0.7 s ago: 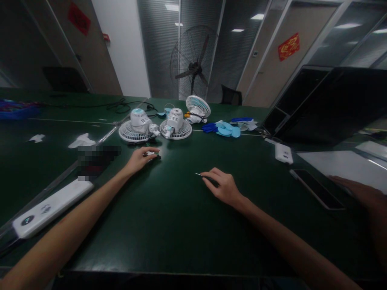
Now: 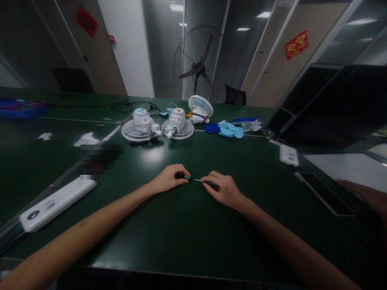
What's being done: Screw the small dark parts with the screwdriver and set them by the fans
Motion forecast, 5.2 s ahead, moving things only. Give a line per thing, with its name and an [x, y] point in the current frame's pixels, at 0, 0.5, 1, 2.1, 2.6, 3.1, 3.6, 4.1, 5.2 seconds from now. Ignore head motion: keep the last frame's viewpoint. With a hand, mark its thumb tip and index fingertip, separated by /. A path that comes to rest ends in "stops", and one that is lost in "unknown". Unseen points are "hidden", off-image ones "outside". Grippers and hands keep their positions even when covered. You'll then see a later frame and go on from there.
small black plastic housing: [186, 179] [191, 182] [191, 182] [148, 154] [149, 155] [149, 155] [151, 154] [151, 153] [189, 188]
left hand: [188, 181]/[190, 178] [194, 186]/[196, 182] [193, 185]/[196, 182] [145, 160]/[144, 155] [146, 157]/[142, 156] [145, 147]/[146, 145] [150, 155]/[153, 152] [149, 157]/[153, 151] [189, 190]/[194, 187]

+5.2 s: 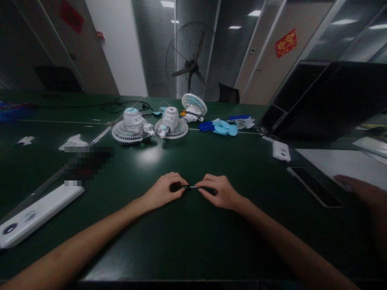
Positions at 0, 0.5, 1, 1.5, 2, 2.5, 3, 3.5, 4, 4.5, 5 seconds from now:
small black-handled screwdriver: [205, 189] [205, 191] [201, 189] [208, 179] [205, 176] [206, 175] [206, 173] [207, 175] [207, 177] [207, 178] [203, 189]
small black plastic housing: [184, 188] [185, 189] [184, 188] [186, 187] [152, 157] [151, 156] [151, 156] [152, 156] [152, 155] [149, 155] [185, 189]
tiny green circuit board: hidden [186, 188] [186, 184] [188, 177] [188, 177] hidden hidden hidden hidden hidden [185, 188]
left hand: [184, 191]/[189, 188] [185, 192]/[190, 188] [185, 193]/[190, 187] [184, 191]/[185, 186] [157, 160]/[157, 152] [172, 171]/[177, 171] [148, 151]/[150, 148] [150, 153]/[153, 152] [151, 156]/[156, 154] [149, 155]/[153, 153] [186, 193]/[192, 182]
right hand: [201, 191]/[195, 187] [201, 193]/[194, 188] [198, 191]/[191, 185] [204, 180]/[199, 173] [202, 178]/[197, 172] [202, 176]/[198, 170] [203, 175]/[199, 169] [204, 178]/[199, 172] [204, 178]/[198, 172] [203, 179]/[198, 174] [201, 192]/[194, 187]

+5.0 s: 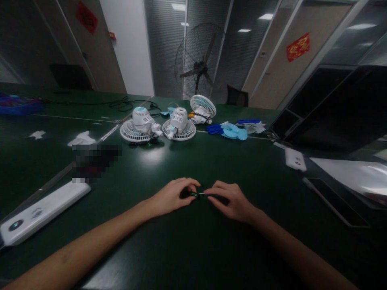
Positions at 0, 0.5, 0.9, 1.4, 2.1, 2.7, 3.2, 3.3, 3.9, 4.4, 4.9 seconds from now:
small black plastic housing: [195, 196] [195, 196] [196, 197] [193, 195] [191, 196] [146, 156] [148, 156] [148, 156] [148, 155] [156, 160] [190, 198]
tiny green circuit board: [195, 194] [194, 194] [196, 193] [192, 193] hidden hidden hidden hidden [148, 154] [165, 171] [190, 196]
left hand: [195, 200]/[202, 188] [194, 199]/[201, 188] [194, 202]/[201, 187] [193, 201]/[195, 193] [191, 200]/[193, 196] [145, 160]/[145, 154] [142, 157]/[141, 156] [145, 155]/[143, 153] [147, 154]/[146, 153] [156, 161]/[155, 160] [189, 202]/[191, 198]

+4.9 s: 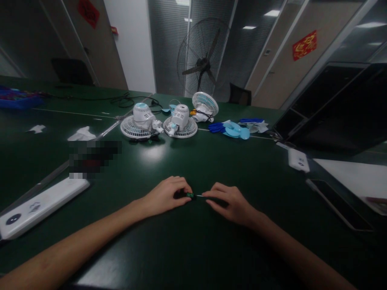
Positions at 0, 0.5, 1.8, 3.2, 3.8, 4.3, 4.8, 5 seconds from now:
small black plastic housing: [190, 197] [189, 197] [141, 154] [142, 152] [141, 152] [141, 154] [159, 165] [180, 181]
left hand: [190, 201]/[191, 197] [190, 202]/[192, 198] [141, 155]/[141, 152] [143, 153]/[143, 151] [143, 153]/[142, 150] [142, 153]/[141, 150] [159, 166]/[161, 163] [180, 186]/[184, 181]

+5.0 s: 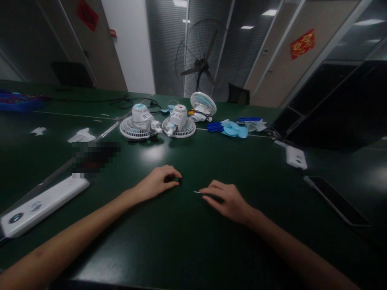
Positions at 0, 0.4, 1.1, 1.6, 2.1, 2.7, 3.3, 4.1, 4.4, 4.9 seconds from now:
small black plastic housing: [178, 180] [190, 194] [189, 193] [176, 177] [136, 152] [136, 153] [136, 153] [138, 152] [138, 151] [188, 192]
left hand: [179, 184]/[182, 179] [191, 199]/[197, 188] [190, 201]/[198, 185] [175, 179]/[179, 178] [135, 155]/[138, 148] [131, 151]/[134, 142] [129, 155]/[132, 155] [136, 151]/[138, 144] [139, 152]/[138, 145] [188, 196]/[192, 191]

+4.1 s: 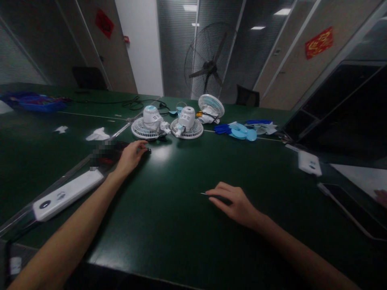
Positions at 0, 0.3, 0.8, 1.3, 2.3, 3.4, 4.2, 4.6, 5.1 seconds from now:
small black plastic housing: [148, 151] [148, 150] [195, 192] [196, 194] [157, 156] [156, 155] [196, 196] stops
left hand: [147, 150]/[148, 144] [149, 151]/[148, 145] [195, 196]/[199, 191] [198, 199]/[200, 195] [157, 156]/[159, 154] [159, 156]/[157, 151] [196, 199]/[200, 195] stops

